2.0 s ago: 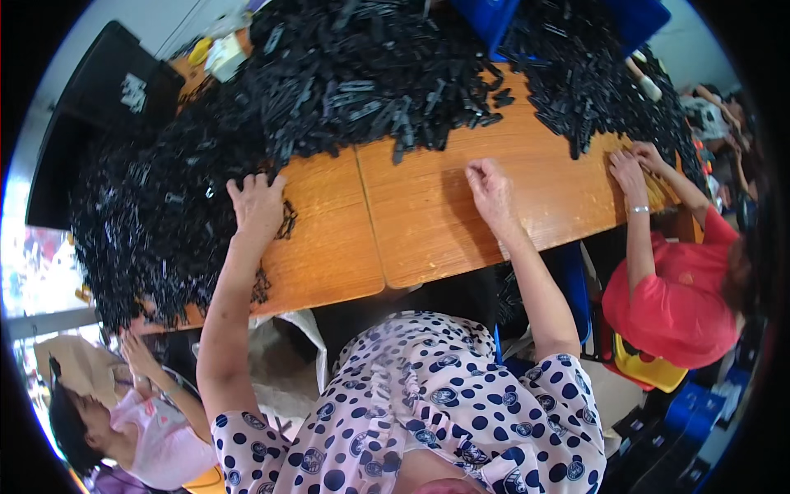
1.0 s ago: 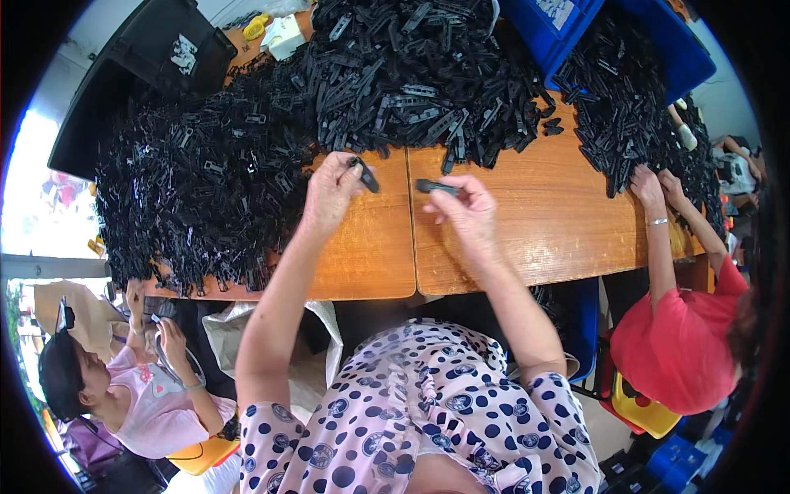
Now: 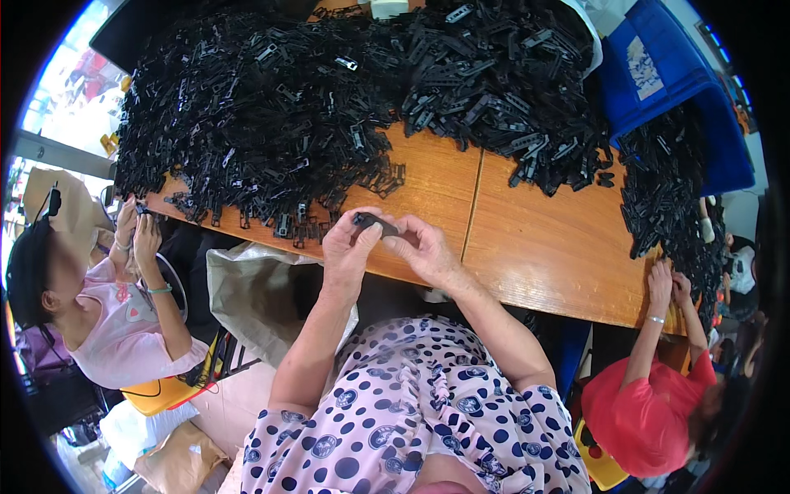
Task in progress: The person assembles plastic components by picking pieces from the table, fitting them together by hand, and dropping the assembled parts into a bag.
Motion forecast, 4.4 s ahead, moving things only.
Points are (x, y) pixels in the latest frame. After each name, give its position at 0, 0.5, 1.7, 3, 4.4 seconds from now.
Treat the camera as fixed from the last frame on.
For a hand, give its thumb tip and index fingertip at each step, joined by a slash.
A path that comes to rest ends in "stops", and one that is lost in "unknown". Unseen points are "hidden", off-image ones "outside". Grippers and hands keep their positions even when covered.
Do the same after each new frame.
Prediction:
long black plastic clip lever: (370, 222) (257, 296) hidden hidden hidden
short black plastic clip cover: (384, 227) (257, 296) hidden hidden hidden
long black plastic clip lever: hidden hidden (421, 188) (415, 205) (415, 231)
bunch of black plastic clip covers: hidden hidden (600, 159) (557, 207) (558, 214)
left hand: (378, 228)/(378, 212) (266, 298)/(260, 283) (389, 189)/(395, 182) (417, 215)/(414, 189) (414, 227)/(410, 231)
right hand: (383, 241)/(388, 234) (456, 144)/(460, 122) (593, 156)/(606, 148) (528, 238)/(534, 229) (434, 245)/(427, 231)

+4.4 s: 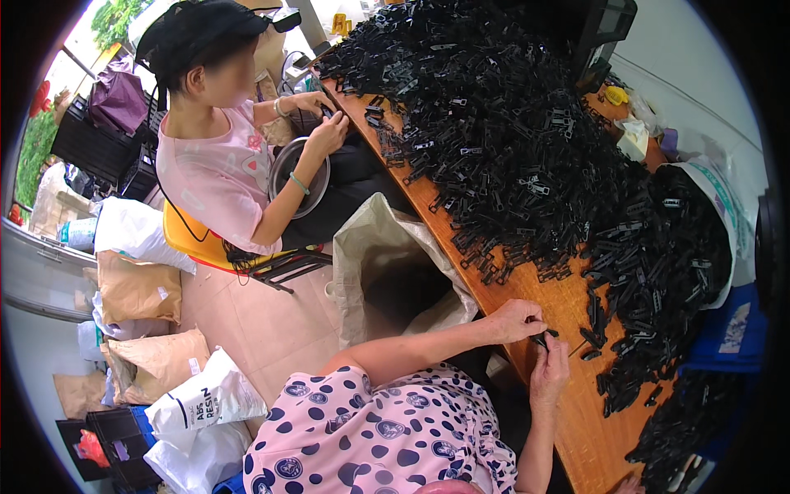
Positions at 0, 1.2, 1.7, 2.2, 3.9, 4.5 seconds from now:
long black plastic clip lever: (541, 327) hidden (542, 320) (552, 340) hidden hidden
left hand: (543, 324)/(536, 324) (547, 329)/(556, 328) (546, 308)/(548, 309) (559, 340)/(557, 336) (553, 340)/(548, 343) (583, 298)/(593, 295)

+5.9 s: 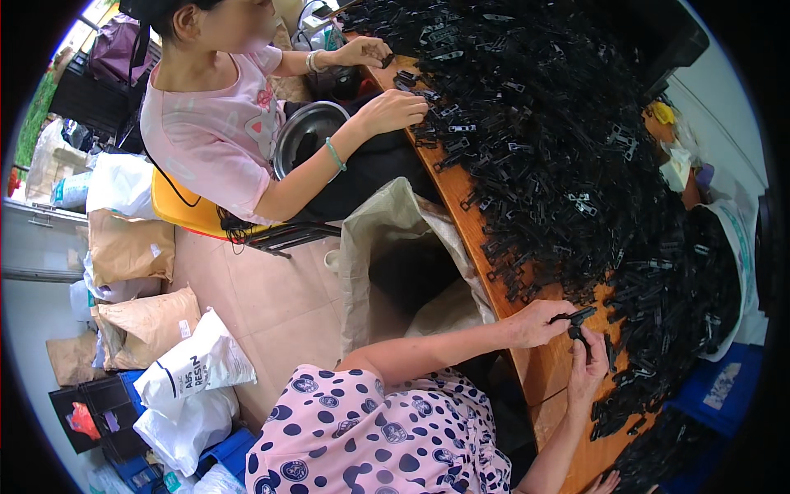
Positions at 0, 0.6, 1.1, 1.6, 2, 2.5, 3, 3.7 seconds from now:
long black plastic clip lever: (573, 316) (571, 327) (553, 312) (505, 316) (421, 282) hidden hidden hidden
short black plastic clip cover: (580, 342) (576, 335) (559, 311) (510, 329) (421, 282) hidden hidden hidden
long black plastic clip lever: (599, 365) (599, 365) (599, 365) (599, 365) (599, 365) (604, 354) (597, 364) (578, 374)
short black plastic clip cover: hidden hidden hidden hidden (602, 414) (598, 408) (601, 396) (587, 385)
left hand: (568, 323)/(576, 320) (570, 318)/(565, 316) (564, 319)/(569, 306) (508, 323)/(517, 308) (430, 286)/(434, 274) (587, 365)/(598, 363) (597, 366)/(607, 356) (588, 362)/(579, 364)
right hand: (577, 342)/(583, 328) (569, 338)/(574, 326) (563, 330)/(575, 319) (496, 338)/(503, 333) (557, 386)/(563, 381) (589, 410)/(598, 409) (594, 396)/(594, 379) (567, 389)/(584, 378)

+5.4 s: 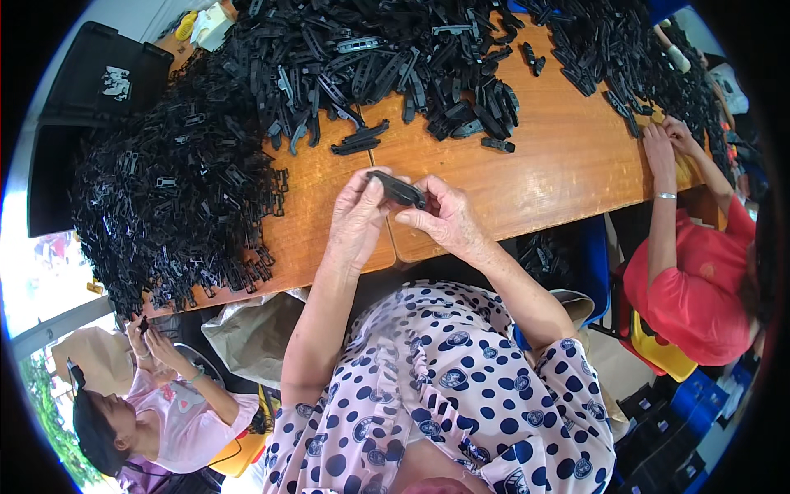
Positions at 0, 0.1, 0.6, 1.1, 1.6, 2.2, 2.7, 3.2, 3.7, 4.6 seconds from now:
long black plastic clip lever: (396, 186) (390, 184) (387, 186) (372, 209) (364, 219) (374, 194) (365, 216) (352, 209) (347, 213) (339, 176)
short black plastic clip cover: (395, 194) (388, 193) (385, 197) (366, 222) (364, 228) (377, 195) (366, 219) (353, 211) (349, 217) (339, 176)
left hand: (382, 183)/(388, 173) (367, 179)/(377, 169) (365, 189)/(377, 167) (343, 222)/(360, 193) (345, 228)/(355, 202) (382, 225)/(363, 213) (362, 215)/(366, 200) (343, 209)/(341, 185) (344, 215)/(344, 195) (354, 166)/(356, 159)
right hand: (399, 212)/(413, 203) (398, 215)/(411, 202) (386, 218)/(406, 201) (371, 249)/(392, 221) (369, 241)/(384, 223) (378, 209)/(382, 169) (373, 231)/(375, 212) (366, 219)/(361, 200) (364, 229)/(359, 204) (474, 175)/(479, 166)

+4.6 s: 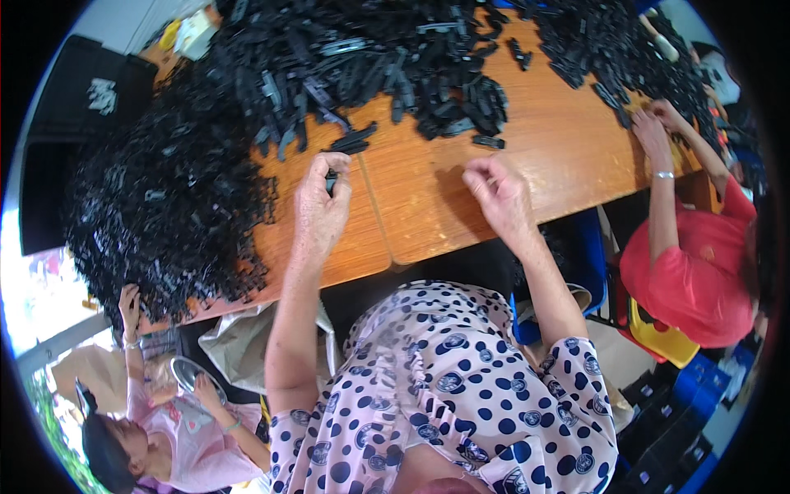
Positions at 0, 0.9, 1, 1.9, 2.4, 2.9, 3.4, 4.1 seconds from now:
long black plastic clip lever: (331, 184) (305, 205) (302, 210) (324, 219) (318, 228) (296, 269) (300, 283) (271, 326)
short black plastic clip cover: (331, 184) (305, 205) (302, 210) (324, 219) (318, 228) (296, 269) (300, 283) (271, 326)
long black plastic clip lever: (346, 149) (326, 187) (326, 191) (327, 196) (319, 214) (293, 232) (296, 250) (265, 316)
short black plastic clip cover: (489, 142) (354, 182) (338, 186) (331, 200) (323, 218) (296, 243) (295, 261) (268, 320)
left hand: (345, 174)/(347, 166) (319, 191)/(318, 173) (318, 197)/(315, 180) (337, 198)/(324, 187) (327, 208)/(321, 194) (281, 247)/(287, 221) (278, 279)/(284, 223) (244, 316)/(257, 304)
right hand: (467, 178)/(472, 168) (371, 176)/(351, 171) (355, 180)/(333, 178) (356, 210)/(345, 196) (345, 217)/(333, 200) (308, 264)/(317, 217) (312, 263)/(324, 247) (391, 249)/(396, 225)

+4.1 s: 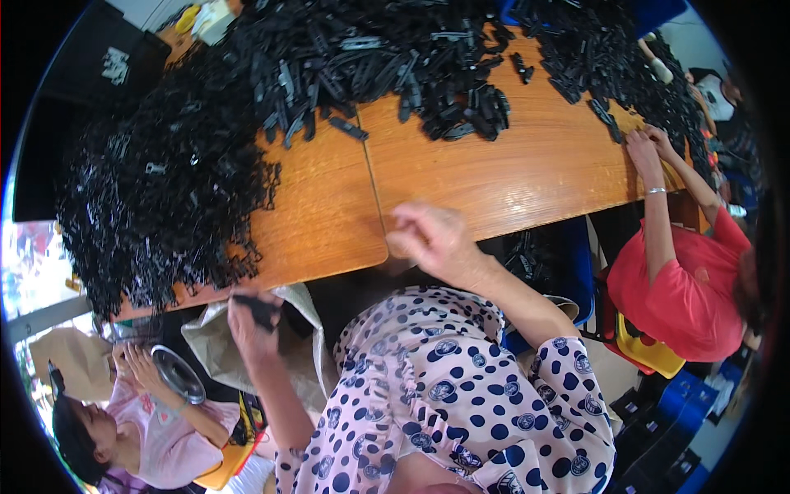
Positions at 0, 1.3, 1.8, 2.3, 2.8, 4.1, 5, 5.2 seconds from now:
long black plastic clip lever: (349, 128) (324, 170) (359, 196) (352, 201) (351, 193) hidden hidden hidden
short black plastic clip cover: hidden (456, 134) (456, 134) (464, 133) (366, 196) hidden hidden hidden
short black plastic clip cover: hidden (493, 151) (474, 168) (424, 168) (474, 164) (484, 168) (346, 203) (342, 187)
long black plastic clip lever: hidden hidden hidden hidden hidden (289, 132) (334, 224) (336, 200)
left hand: (234, 303)/(247, 292) (333, 176)/(322, 170) (356, 192)/(360, 178) (353, 204)/(350, 182) (362, 203)/(354, 179) (282, 130)/(275, 130) (338, 190)/(353, 195) (348, 192)/(352, 184)
right hand: (392, 240)/(398, 216) (502, 166)/(507, 146) (467, 143)/(478, 142) (443, 171)/(429, 154) (368, 205)/(364, 190) (497, 172)/(487, 155) (380, 218)/(374, 210) (371, 207)/(369, 198)

